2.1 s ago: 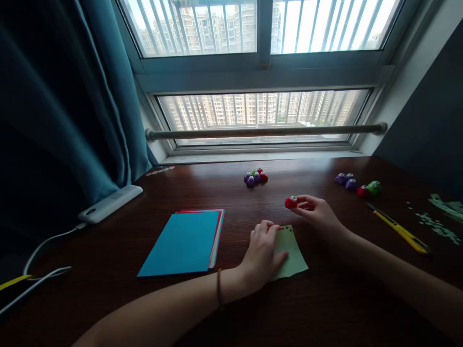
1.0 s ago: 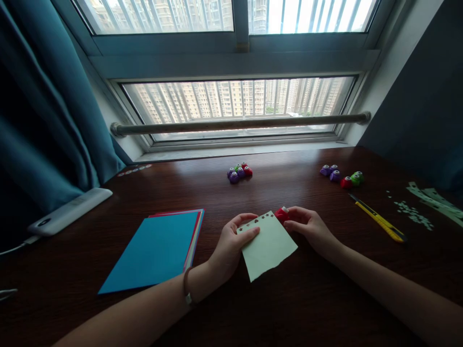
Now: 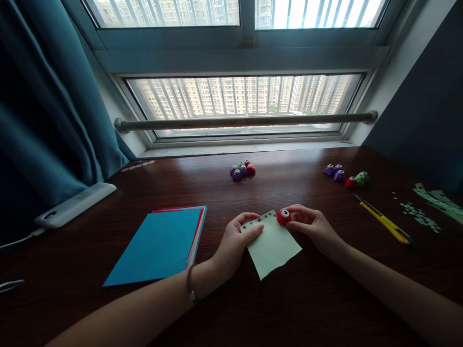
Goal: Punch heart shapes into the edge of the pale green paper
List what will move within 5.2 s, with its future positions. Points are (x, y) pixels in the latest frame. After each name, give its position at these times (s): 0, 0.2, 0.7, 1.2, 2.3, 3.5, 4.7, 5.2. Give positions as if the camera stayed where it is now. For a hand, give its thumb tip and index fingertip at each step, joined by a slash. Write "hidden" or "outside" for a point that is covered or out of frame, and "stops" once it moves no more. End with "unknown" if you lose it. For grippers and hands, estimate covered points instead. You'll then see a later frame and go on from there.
pale green paper: (271, 245) (269, 246) (269, 247) (269, 250) (271, 251) (276, 255) (280, 260) (276, 259)
small red craft punch: (284, 217) (284, 219) (281, 224) (279, 229) (278, 234) hidden hidden (279, 235)
left hand: (265, 225)/(260, 219) (264, 226)/(258, 218) (264, 230)/(261, 220) (265, 233)/(265, 224) (277, 268)/(269, 236) (279, 258)/(284, 230) (276, 257)/(286, 234) (276, 243)/(281, 220)
right hand: (287, 225)/(283, 214) (287, 225)/(282, 215) (285, 233)/(279, 221) (282, 237)/(277, 226) (283, 240)/(278, 231) (284, 254)/(281, 242) (292, 247)/(281, 239) (284, 244)/(277, 229)

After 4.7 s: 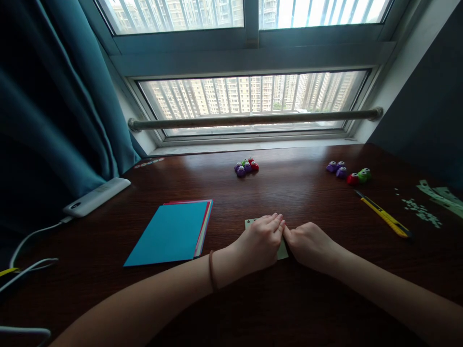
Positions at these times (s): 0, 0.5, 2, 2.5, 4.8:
pale green paper: (279, 248) (276, 246) (270, 237) (273, 238) (275, 207)
small red craft punch: hidden (279, 224) (290, 202) (290, 204) (334, 176)
left hand: (276, 245)/(286, 225) (276, 232)/(281, 212) (272, 220)/(271, 218) (265, 223)/(268, 226) (274, 219)/(253, 193)
right hand: (292, 237)/(282, 230) (284, 234)/(278, 220) (292, 209)/(290, 201) (293, 210)/(291, 204) (287, 222)/(286, 224)

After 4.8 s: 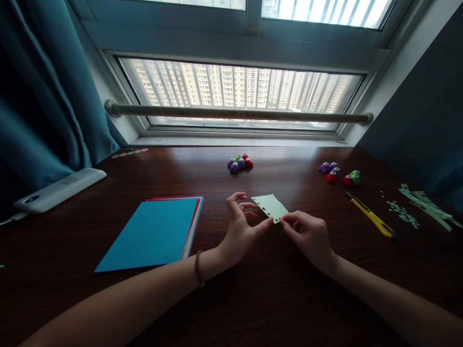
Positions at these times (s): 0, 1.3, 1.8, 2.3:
pale green paper: (271, 207) (270, 218) (274, 216) (276, 230)
left hand: (271, 219)/(249, 192) (283, 239)/(290, 251) (281, 236)/(286, 252) (270, 267)/(263, 269)

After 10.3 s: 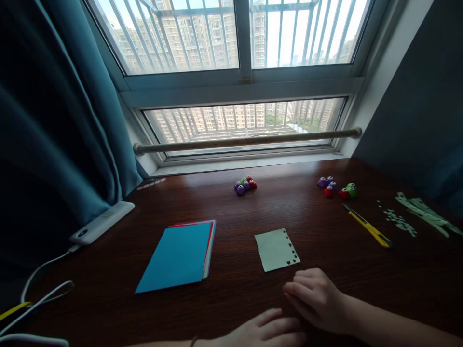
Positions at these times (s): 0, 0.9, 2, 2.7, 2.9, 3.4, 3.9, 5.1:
pale green paper: (276, 250) (260, 249) hidden (261, 246) stops
left hand: outside/(304, 343) (274, 311)/(271, 267) unknown
right hand: (293, 297)/(291, 303) (288, 282)/(286, 287) (288, 284)/(287, 291) (264, 332)/(269, 331) (258, 316)/(261, 319) (263, 308)/(263, 319) (263, 315)/(260, 318) (259, 321)/(259, 318)

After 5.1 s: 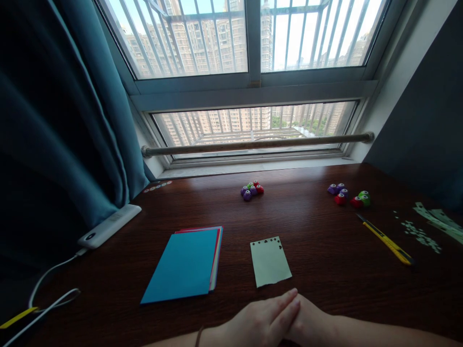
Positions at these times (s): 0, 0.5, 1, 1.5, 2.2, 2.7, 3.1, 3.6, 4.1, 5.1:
left hand: (290, 343)/(298, 303) outside/(299, 303) outside/(299, 303) outside/(299, 303) (291, 346)/(299, 303) outside/(298, 303) outside/(298, 302) outside/(299, 303) stops

